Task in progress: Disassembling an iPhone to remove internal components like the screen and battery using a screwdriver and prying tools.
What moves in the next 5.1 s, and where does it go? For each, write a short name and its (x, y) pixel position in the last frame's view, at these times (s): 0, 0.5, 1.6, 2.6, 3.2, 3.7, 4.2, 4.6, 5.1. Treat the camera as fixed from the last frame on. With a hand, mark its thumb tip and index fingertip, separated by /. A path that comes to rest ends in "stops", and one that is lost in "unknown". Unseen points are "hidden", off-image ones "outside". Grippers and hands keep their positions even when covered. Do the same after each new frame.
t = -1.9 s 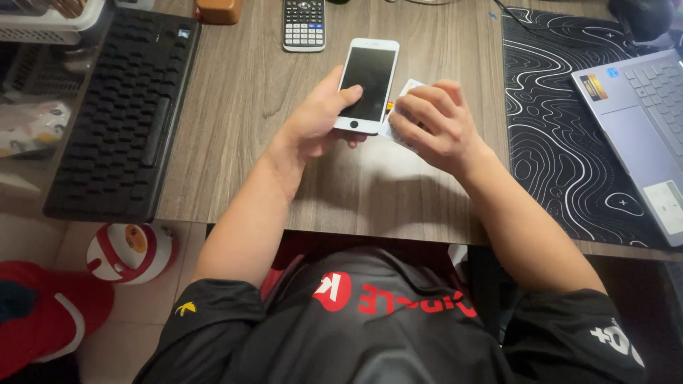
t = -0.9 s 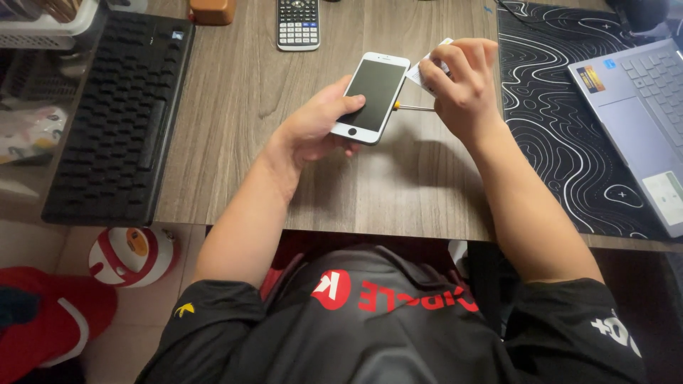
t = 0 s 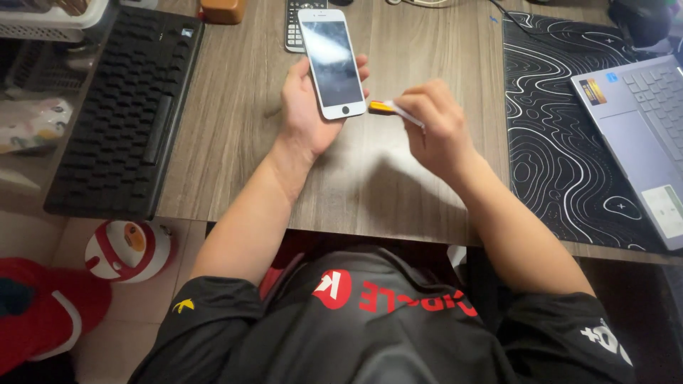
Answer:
white-front iPhone: (332, 64) (341, 53) (348, 72) (347, 74) (352, 78) (351, 79) (342, 74) (348, 79) (340, 69)
white and red plastic card: (407, 114) (394, 127) (404, 123) (406, 128) (407, 131) (407, 130) (409, 129) (409, 130) (415, 132)
left hand: (309, 56)/(351, 50) (338, 59)/(333, 33) (344, 64)/(350, 62) (359, 73)/(344, 56) (359, 72)/(355, 68) (360, 72)/(354, 67) (356, 76)/(330, 48) (374, 90)/(335, 56) (352, 69)/(334, 41)
right hand: (407, 107)/(398, 104) (394, 117)/(388, 119) (408, 110)/(394, 107) (413, 115)/(396, 107) (411, 115)/(395, 110) (413, 116)/(396, 110) (416, 115)/(399, 108) (406, 119)/(387, 105) (416, 121)/(396, 111)

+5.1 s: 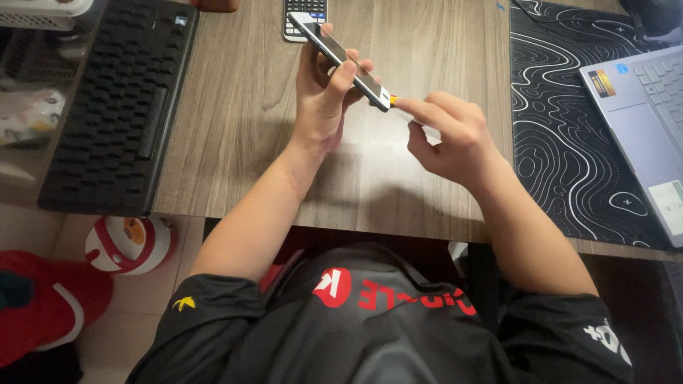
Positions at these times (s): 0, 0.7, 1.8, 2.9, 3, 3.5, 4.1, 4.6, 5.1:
white-front iPhone: (340, 61) (345, 68) (360, 71) (355, 67) (354, 66) (366, 71) (369, 64) (377, 68) (377, 71)
white and red plastic card: (418, 127) (411, 131) (422, 121) (420, 122) (416, 121) (424, 110) (435, 102) stops
left hand: (354, 61)/(334, 31) (359, 63)/(337, 43) (348, 56)/(371, 72) (341, 52)/(361, 68) (340, 52)/(362, 68) (356, 63)/(373, 70) (380, 96)/(372, 43) (388, 104)/(374, 41) (391, 108)/(384, 54)
right hand: (420, 116)/(399, 105) (421, 112)/(397, 102) (393, 116)/(394, 95) (409, 113)/(409, 107) (410, 110)/(408, 110) (418, 99)/(412, 88) (389, 131)/(402, 88) (392, 136)/(408, 97) (389, 141)/(408, 98)

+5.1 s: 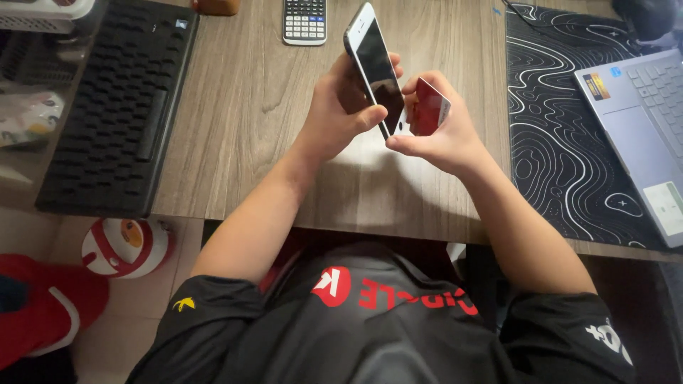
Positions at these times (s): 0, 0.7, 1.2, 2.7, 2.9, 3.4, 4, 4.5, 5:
white-front iPhone: (376, 73) (343, 52) (346, 57) (358, 71) (353, 67) (360, 72) (346, 68) (348, 73) (355, 73)
white and red plastic card: (431, 107) (444, 102) (396, 119) (400, 129) (401, 129) (401, 135) (404, 126) stops
left hand: (390, 109)/(382, 56) (338, 65)/(349, 37) (332, 50)/(352, 49) (357, 67)/(360, 62) (357, 68)/(356, 59) (359, 70)/(366, 69) (361, 77)/(331, 40) (376, 91)/(328, 40) (390, 100)/(343, 44)
right hand: (387, 142)/(406, 99) (424, 112)/(418, 76) (405, 109)/(396, 109) (411, 115)/(397, 106) (412, 115)/(395, 106) (409, 116)/(392, 110) (415, 115)/(400, 103) (418, 122)/(403, 109) (414, 117)/(399, 108)

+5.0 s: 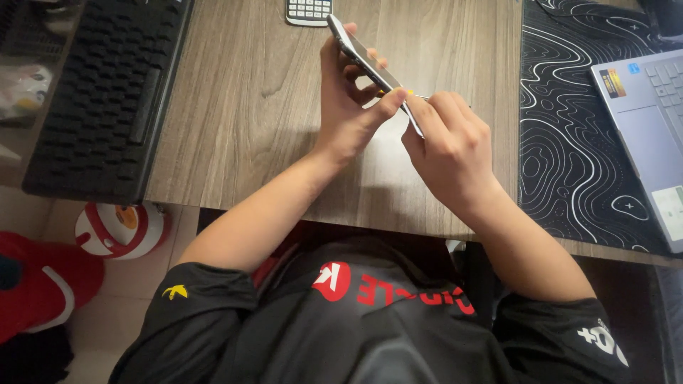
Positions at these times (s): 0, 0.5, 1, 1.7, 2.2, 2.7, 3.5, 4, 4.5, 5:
white-front iPhone: (366, 62) (370, 68) (385, 80) (389, 82) (347, 84) (360, 82) (359, 90) stops
white and red plastic card: (413, 119) (421, 118) (414, 119) (413, 120) (463, 71) (481, 78) stops
left hand: (402, 93)/(355, 30) (381, 71)/(346, 29) (401, 90)/(376, 50) (400, 91)/(382, 57) (296, 37)/(356, 41) (312, 40)/(376, 35) (317, 55)/(381, 73) (315, 53)/(381, 73) (326, 44)/(372, 73) (324, 46)/(358, 71)
right hand: (426, 111)/(411, 101) (434, 112)/(421, 104) (421, 106)/(417, 109) (428, 110)/(415, 103) (486, 68)/(481, 51) (391, 128)/(395, 90) (363, 142)/(382, 108) (375, 132)/(382, 89) (400, 110)/(377, 94) (407, 107)/(386, 108)

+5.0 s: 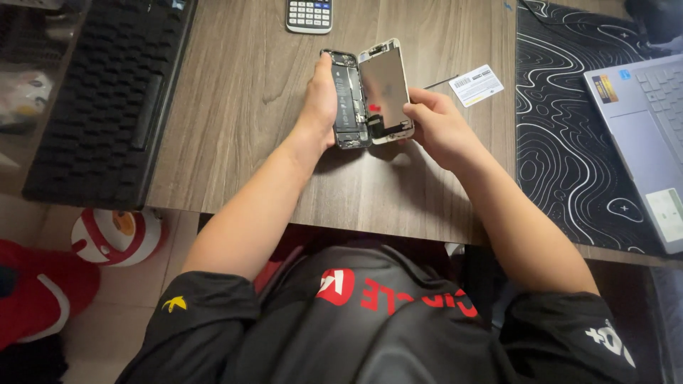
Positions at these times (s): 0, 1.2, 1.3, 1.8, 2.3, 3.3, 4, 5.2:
white-front iPhone: (361, 96) (343, 129) (342, 130) (334, 139) (327, 138) (331, 131) stops
yellow and red screwdriver: (433, 85) (433, 85) (433, 85) (433, 85) (384, 87) (339, 148) (340, 185) (326, 163)
left hand: (324, 54)/(357, 78) (308, 110)/(308, 80) (309, 111)/(309, 83) (307, 127)/(301, 96) (308, 148)/(309, 119) (330, 181)/(331, 133) (330, 185)/(333, 137) (331, 183)/(333, 138)
right hand: (405, 113)/(385, 114) (396, 134)/(383, 106) (394, 134)/(382, 107) (382, 146)/(374, 119) (417, 94)/(395, 98) (359, 172)/(356, 180) (355, 204)/(350, 206) (339, 193)/(345, 197)

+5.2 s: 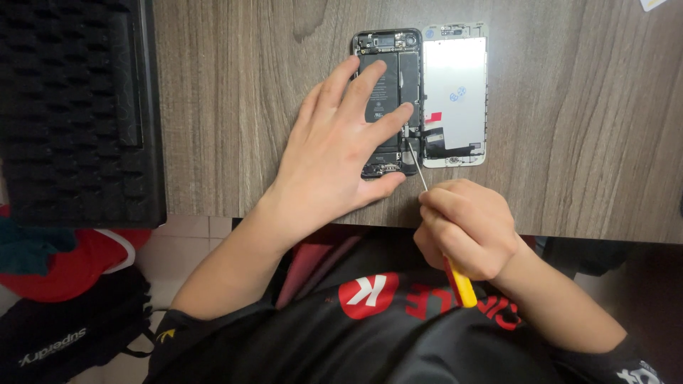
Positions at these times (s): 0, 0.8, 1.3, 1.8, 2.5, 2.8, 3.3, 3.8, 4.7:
yellow and red screwdriver: (449, 256) (436, 261) (436, 262) (456, 245) (456, 244) (436, 260) (455, 256) (482, 229) (427, 264)
right hand: (424, 212)/(433, 216) (412, 214)/(423, 218) (416, 214)/(423, 219) (435, 207)/(436, 211) (436, 205)/(436, 209) (413, 214)/(424, 220) (432, 215)/(435, 216) (459, 192)/(453, 205) (414, 216)/(417, 219)

